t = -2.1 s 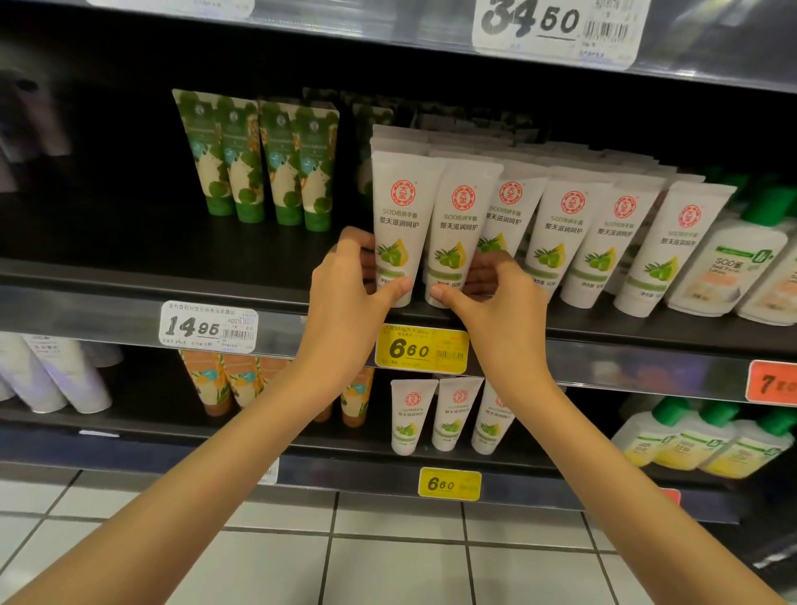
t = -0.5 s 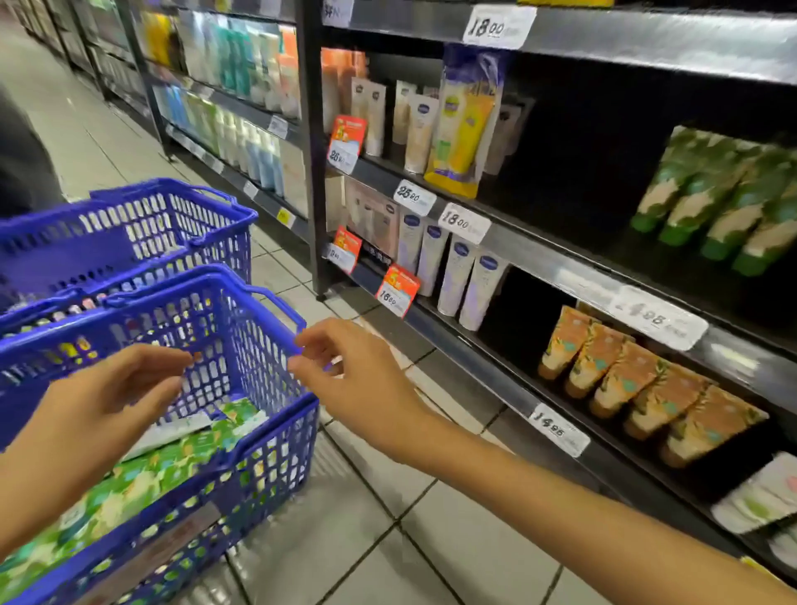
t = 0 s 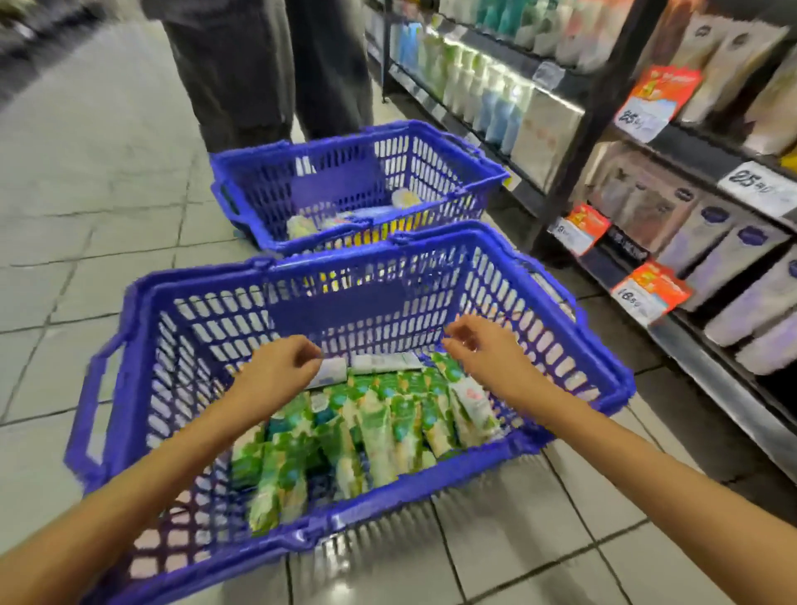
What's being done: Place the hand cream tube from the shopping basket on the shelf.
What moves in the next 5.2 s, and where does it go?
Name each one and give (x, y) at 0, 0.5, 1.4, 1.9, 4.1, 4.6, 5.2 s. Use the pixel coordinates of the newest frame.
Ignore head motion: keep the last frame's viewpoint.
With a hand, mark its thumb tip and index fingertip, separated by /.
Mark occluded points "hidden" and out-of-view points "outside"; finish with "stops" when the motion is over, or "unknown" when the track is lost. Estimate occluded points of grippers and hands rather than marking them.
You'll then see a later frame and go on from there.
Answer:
white and lavender Vaseline tube: (318, 373) (285, 377) (317, 418) (365, 401) hidden hidden outside
white hand cream tube with red logo: (477, 407) (477, 407) (477, 407) (477, 407) outside outside hidden
left hand: (316, 359)/(320, 354) (324, 385)/(322, 378) (340, 424)/(328, 399) (400, 367)/(397, 377) unknown
right hand: (442, 339)/(445, 336) (441, 371)/(442, 374) (473, 389)/(475, 402) (480, 382)/(489, 396) outside unknown

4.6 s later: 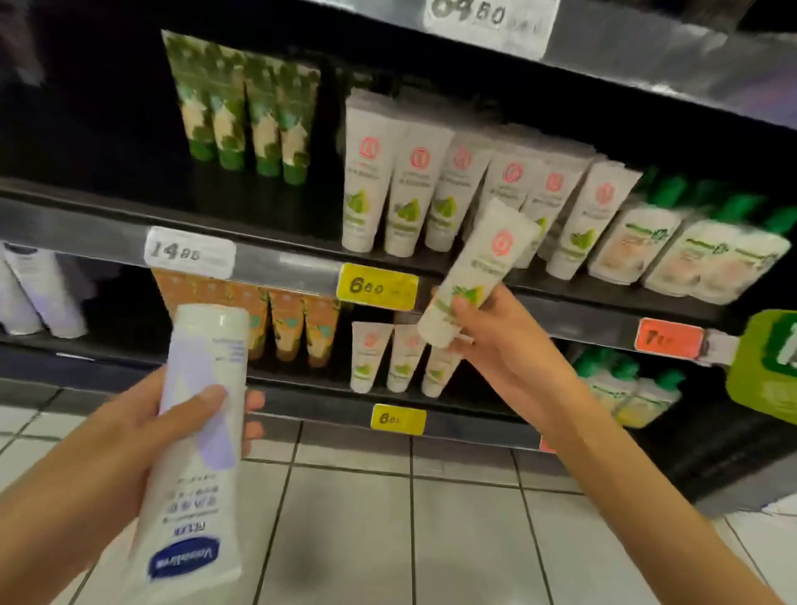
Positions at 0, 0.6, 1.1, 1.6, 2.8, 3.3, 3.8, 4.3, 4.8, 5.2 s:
white and lavender Vaseline tube: hidden (243, 400) (238, 396) (191, 412) (48, 354) (102, 283) (104, 278) (79, 288) stops
white hand cream tube with red logo: (182, 256) (477, 207) (463, 198) (454, 195) stops

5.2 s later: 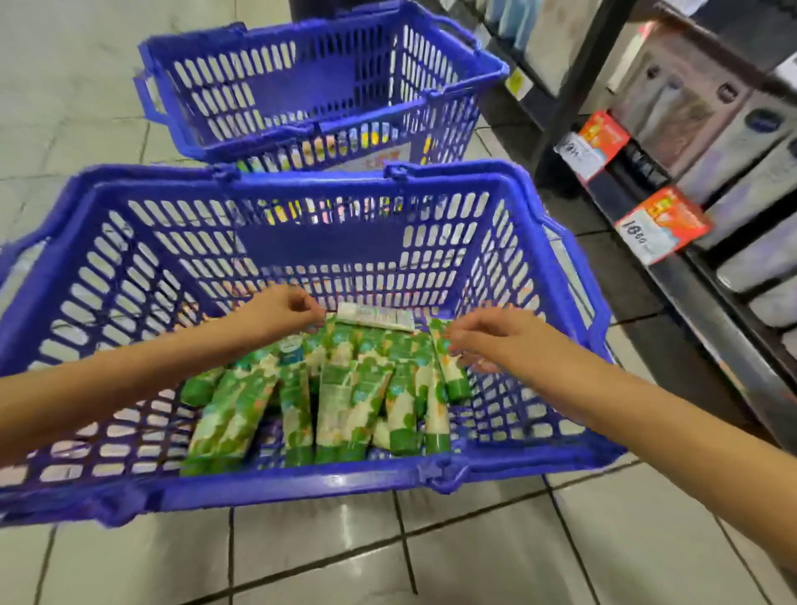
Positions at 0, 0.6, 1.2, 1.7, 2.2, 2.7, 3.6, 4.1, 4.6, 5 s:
white hand cream tube with red logo: (376, 317) (377, 322) (275, 255) (261, 201) (562, 285) outside hidden hidden hidden hidden
green patterned hand cream tube: (402, 405) (402, 405) (402, 405) (420, 373) (679, 363) outside hidden hidden hidden hidden
left hand: (318, 316)/(322, 327) (352, 323)/(357, 306) (286, 256)/(303, 272) (275, 211)/(296, 216) (546, 322)/(574, 319) outside unknown
right hand: (444, 334)/(440, 340) (433, 370)/(426, 376) (397, 413)/(419, 415) (396, 396)/(403, 399) (632, 389)/(634, 398) outside unknown

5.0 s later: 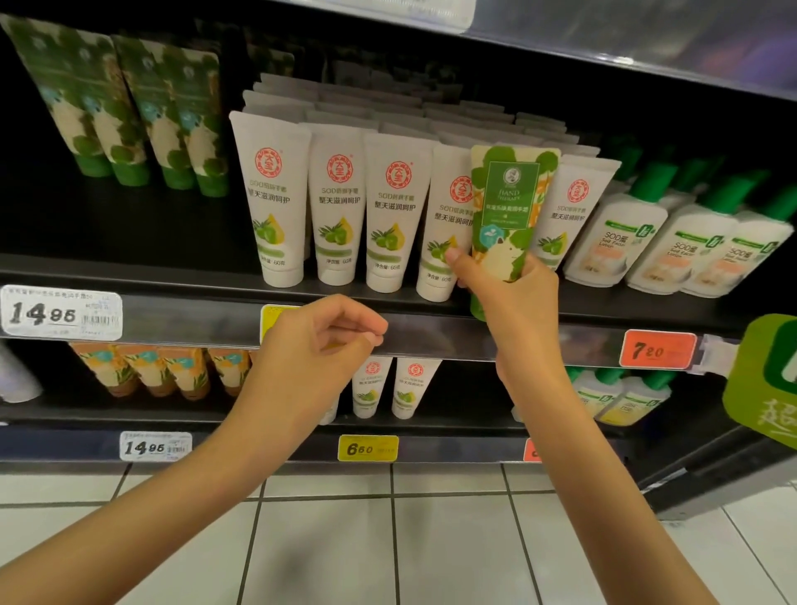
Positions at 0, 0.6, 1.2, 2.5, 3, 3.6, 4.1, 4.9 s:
green patterned hand cream tube: (507, 227) (499, 266) outside (13, 102) (28, 100) outside stops
left hand: (377, 331)/(391, 325) (360, 381)/(375, 359) (103, 292)/(94, 253) (41, 157)/(27, 130) (52, 156)/(41, 128) outside unknown
right hand: (448, 246)/(468, 237) (447, 304)/(435, 284) (17, 269)/(42, 222) (44, 151)/(71, 148) (75, 162)/(83, 153) outside unknown

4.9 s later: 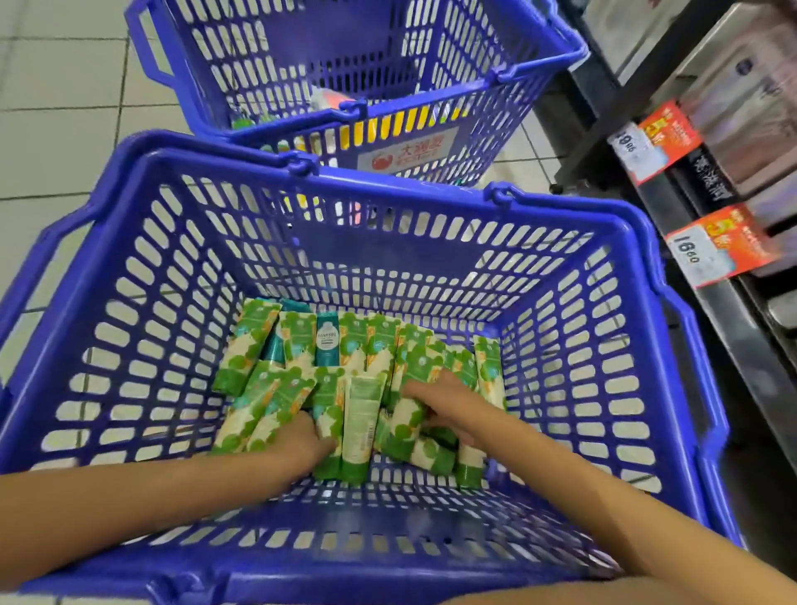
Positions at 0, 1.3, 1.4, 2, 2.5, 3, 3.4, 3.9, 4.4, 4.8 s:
green patterned hand cream tube: (327, 418) outside outside outside outside outside outside outside stops
green patterned hand cream tube: (410, 405) hidden hidden outside outside outside outside outside stops
left hand: (337, 440)/(321, 434) outside outside outside outside outside outside outside (435, 292)/(457, 278) (382, 429)/(336, 391)

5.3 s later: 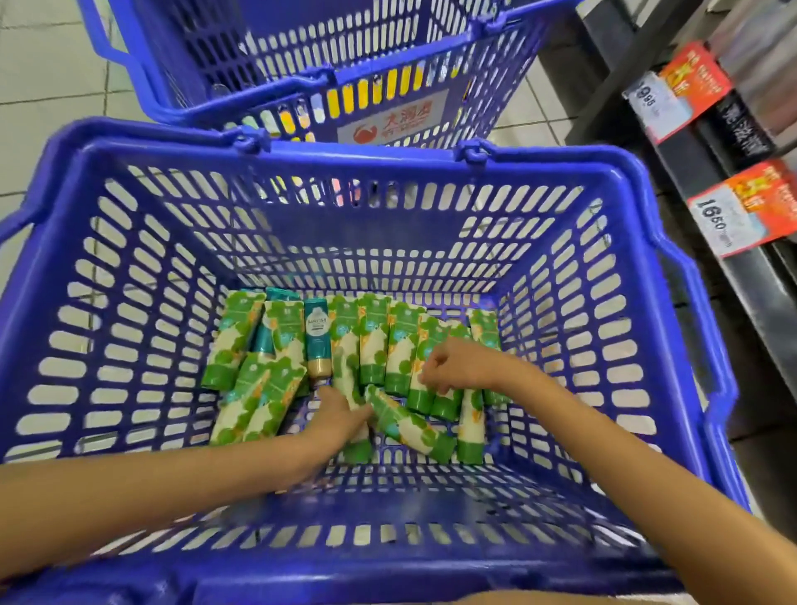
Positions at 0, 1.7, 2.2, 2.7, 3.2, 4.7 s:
green patterned hand cream tube: (450, 380) outside hidden hidden hidden hidden
right hand: (418, 374)/(432, 386) outside unknown

